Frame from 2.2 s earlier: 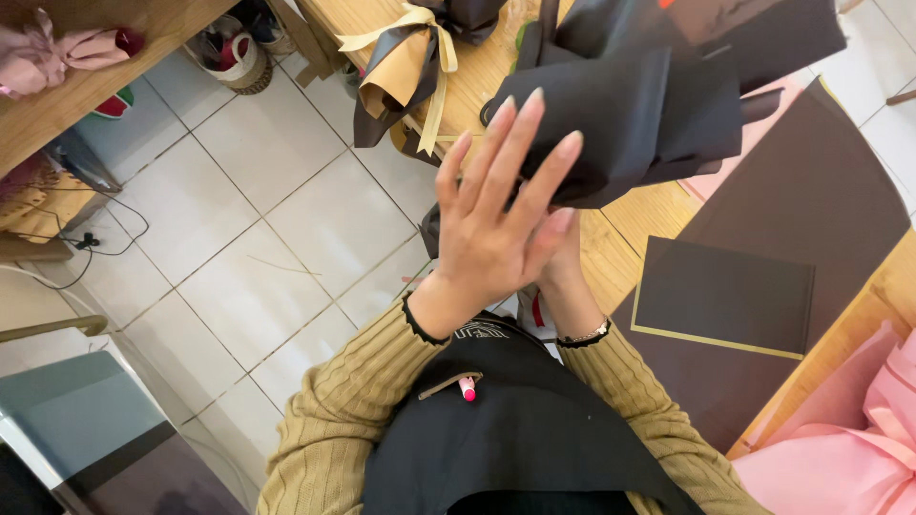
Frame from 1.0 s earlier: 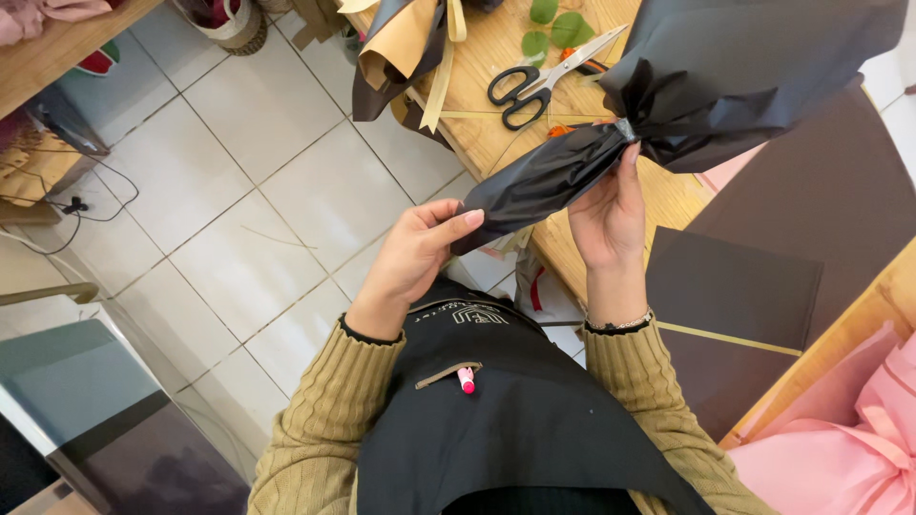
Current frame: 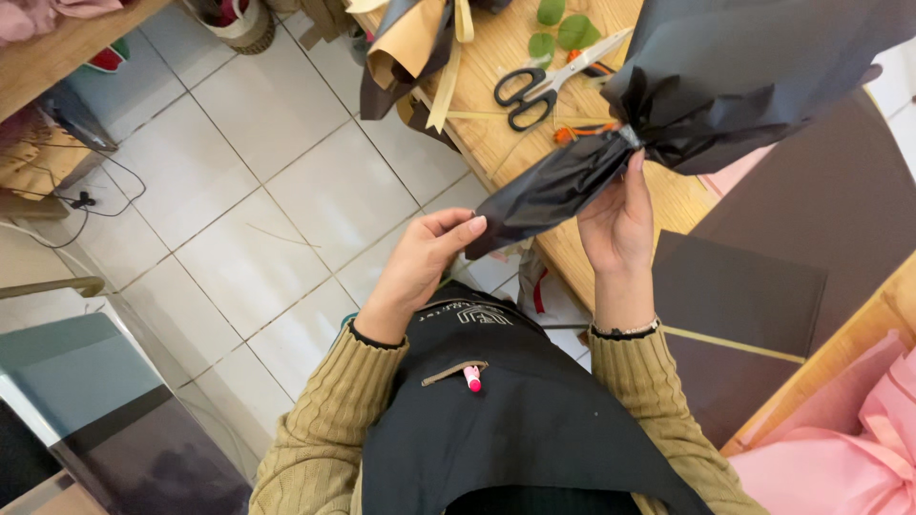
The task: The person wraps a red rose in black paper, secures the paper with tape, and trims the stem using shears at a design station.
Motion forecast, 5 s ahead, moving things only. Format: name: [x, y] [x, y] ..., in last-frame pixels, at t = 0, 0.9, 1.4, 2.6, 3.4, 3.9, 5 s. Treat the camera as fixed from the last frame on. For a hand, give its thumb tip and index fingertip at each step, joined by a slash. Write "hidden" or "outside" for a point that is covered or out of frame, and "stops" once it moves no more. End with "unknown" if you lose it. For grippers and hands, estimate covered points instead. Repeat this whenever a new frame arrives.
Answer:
rose bouquet wrapped in black paper: [680, 107] [655, 93] [651, 81] [678, 107] [685, 125] [641, 71] [692, 144]
left hand: [495, 226]/[499, 219] [489, 191]/[501, 208] [503, 193]/[513, 198] [496, 179]/[499, 192] [480, 212]/[475, 199] [492, 209]/[497, 231] [381, 105]/[361, 97]
right hand: [642, 155]/[616, 142] [593, 174]/[567, 166] [585, 175]/[554, 166] [653, 152]/[628, 130] [658, 142]/[645, 124] [659, 146]/[652, 129] [651, 159]/[652, 158]

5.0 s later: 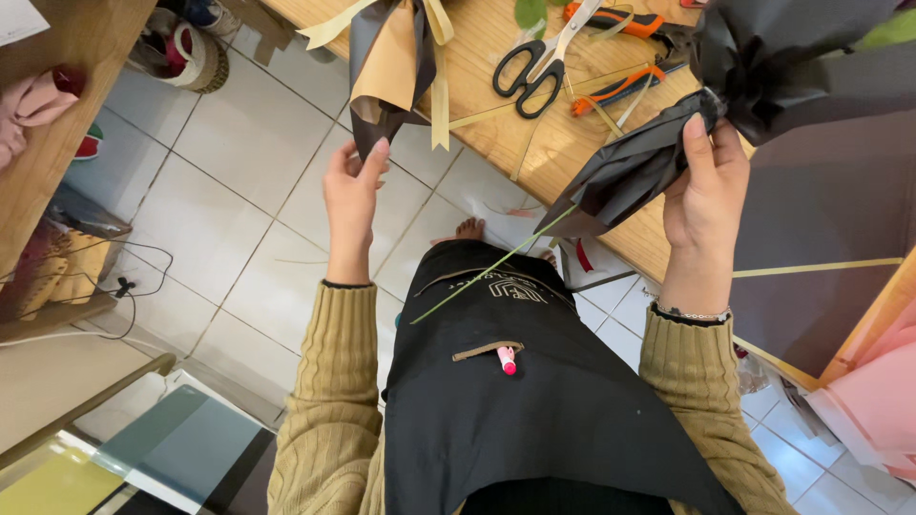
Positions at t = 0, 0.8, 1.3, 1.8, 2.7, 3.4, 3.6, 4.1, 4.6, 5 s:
rose bouquet wrapped in black paper: [744, 83] [731, 91] [737, 107] [738, 138] [741, 131] [730, 129] [726, 130] [771, 118] [798, 123] [793, 132]
left hand: [378, 145]/[353, 141] [551, 210]/[539, 208] [535, 197]/[532, 189] [531, 192]/[538, 190] [559, 227]/[545, 189] [534, 209]/[532, 211] [533, 206]/[536, 218] [491, 175]/[494, 176] [559, 203]/[565, 214] [562, 199]/[560, 211]
right hand: [697, 114]/[696, 109] [665, 120]/[667, 110] [663, 136]/[666, 121] [650, 155]/[658, 127] [685, 139]/[673, 126] [670, 139]/[660, 122] [669, 138]/[657, 122] [716, 124]/[712, 104] [755, 136]/[739, 110] [749, 147]/[735, 115]

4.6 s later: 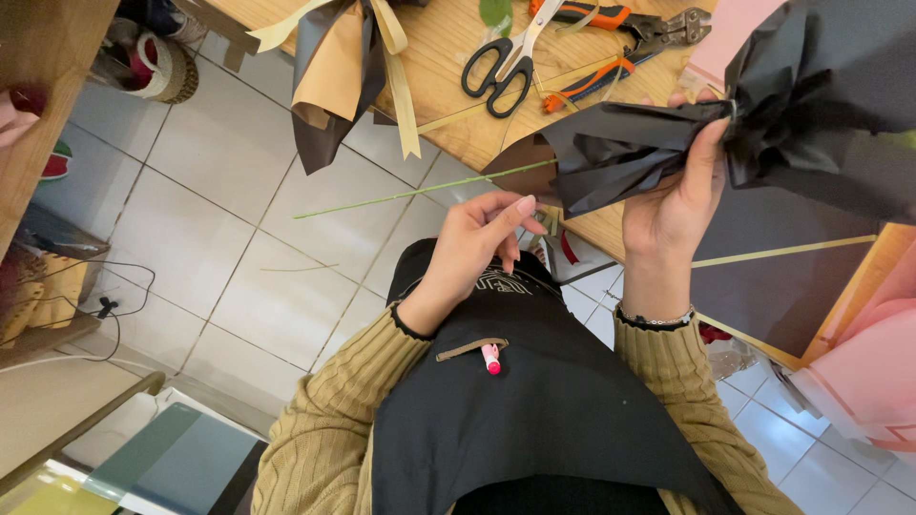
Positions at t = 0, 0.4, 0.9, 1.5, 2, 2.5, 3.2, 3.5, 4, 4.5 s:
rose bouquet wrapped in black paper: [759, 112] [755, 120] [771, 119] [785, 71] [788, 97] [817, 118] [842, 176] [850, 158] [859, 164] [865, 166]
black-handled scissors: [524, 44] [524, 44] [524, 44] [524, 44] [524, 44] [524, 44] [526, 45] [518, 43] [513, 106] [526, 226]
left hand: [529, 204]/[537, 214] [533, 199]/[532, 211] [520, 210]/[514, 211] [522, 223]/[531, 216] [522, 229]/[529, 223] [531, 235]/[538, 228] [508, 99]/[492, 81] [501, 85]/[481, 66] [538, 176]/[513, 158] [480, 274]/[474, 238]
right hand: [718, 127]/[701, 101] [713, 138]/[699, 106] [738, 137]/[723, 106] [768, 119]/[728, 79] [765, 124]/[734, 99] [789, 153]/[760, 120] [811, 201]/[790, 138] [823, 182]/[801, 148] [836, 172]/[816, 152] [867, 175]/[846, 140]

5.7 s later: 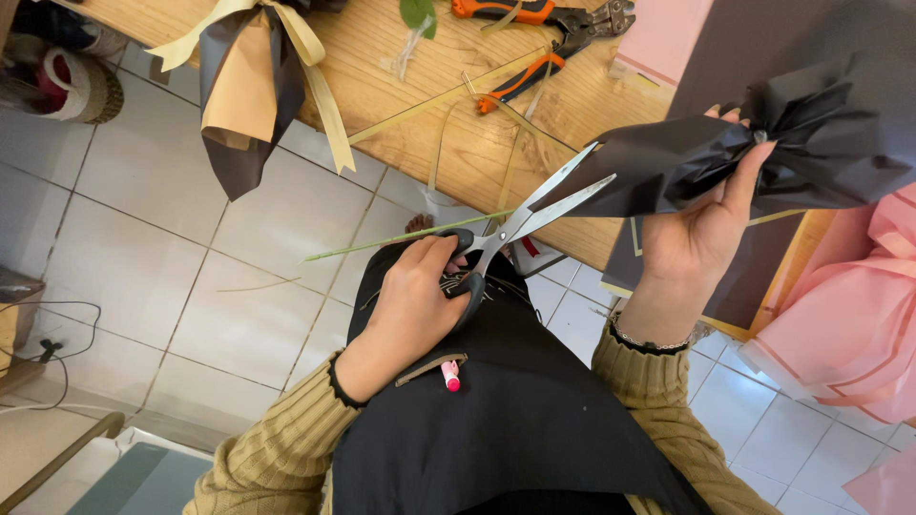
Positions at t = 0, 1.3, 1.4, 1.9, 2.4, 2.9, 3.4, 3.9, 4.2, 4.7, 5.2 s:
rose bouquet wrapped in black paper: [766, 143] [767, 143] [767, 144] [773, 143] [772, 147] [780, 150] [783, 156] [787, 162] [789, 165] [799, 173] [805, 194]
black-handled scissors: [501, 236] [502, 240] [502, 240] [501, 245] [506, 250] [504, 252] [503, 258] [499, 261] [498, 262] [496, 270] [493, 281]
left hand: [461, 283]/[459, 244] [459, 280]/[454, 277] [457, 280]/[452, 281] [461, 281]/[445, 290] [465, 283]/[451, 291] [464, 286]/[446, 296] [463, 290]/[448, 299] [462, 293]/[447, 300] [463, 296]/[446, 302] [459, 303]/[445, 307] [454, 306]/[454, 296]
right hand: [767, 151]/[744, 126] [775, 153]/[756, 123] [778, 152]/[760, 122] [783, 154]/[763, 121] [778, 155]/[762, 124] [788, 165]/[777, 128] [790, 173]/[782, 134] [792, 185]/[787, 140] [793, 187]/[791, 143] [802, 194]/[805, 147] [807, 213]/[821, 157]

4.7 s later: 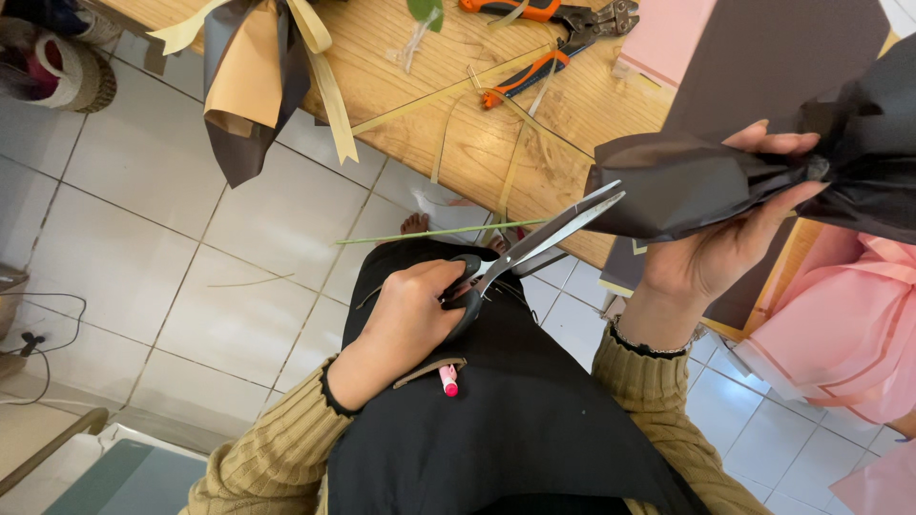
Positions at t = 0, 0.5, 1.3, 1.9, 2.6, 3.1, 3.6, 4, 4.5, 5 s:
rose bouquet wrapped in black paper: [804, 170] [809, 191] [814, 207] [815, 231] [816, 235] [805, 244] [801, 243] [802, 243] [801, 244] [791, 247]
black-handled scissors: [505, 260] [503, 271] [497, 280] [506, 279] [504, 278] [508, 281] [509, 278] [509, 277] stops
left hand: [464, 295]/[451, 299] [460, 298]/[460, 288] [449, 306]/[438, 311] [450, 306]/[441, 306] [447, 312]/[441, 309] [452, 308]/[440, 309] [451, 307]/[444, 309] [458, 303]/[448, 304] stops
right hand: [807, 191]/[811, 144] [811, 211]/[826, 156] [820, 224]/[850, 168] [833, 248]/[854, 190] [833, 255]/[863, 200] [815, 262]/[839, 209] [809, 261]/[833, 212] [808, 263]/[836, 216] [807, 263]/[833, 216] [785, 268]/[808, 218]

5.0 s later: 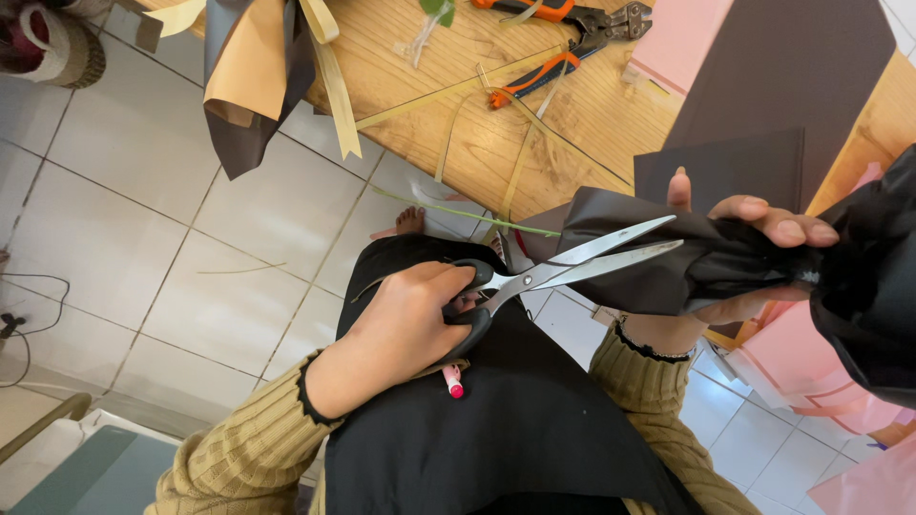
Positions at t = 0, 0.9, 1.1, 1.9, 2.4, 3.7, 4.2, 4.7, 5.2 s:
rose bouquet wrapped in black paper: [801, 267] [799, 262] [806, 216] [840, 157] [824, 167] [799, 172] [725, 116] [652, 66] [630, 66]
black-handled scissors: [524, 280] [521, 275] [480, 156] [466, 84] stops
left hand: [465, 310]/[453, 307] [478, 310]/[453, 313] [462, 216]/[428, 204] [526, 166]/[503, 155] [621, 231]/[612, 209] [557, 204]/[549, 209] [574, 172]/[559, 135] [622, 127]/[593, 107] [590, 86]/[598, 92]
right hand: [794, 288]/[822, 240] [785, 278]/[812, 229] [790, 240]/[806, 183] [796, 188]/[784, 157] [779, 180]/[792, 107] [742, 183]/[739, 129] [633, 175]/[620, 134] [604, 120]/[617, 98] [668, 126]/[636, 108]

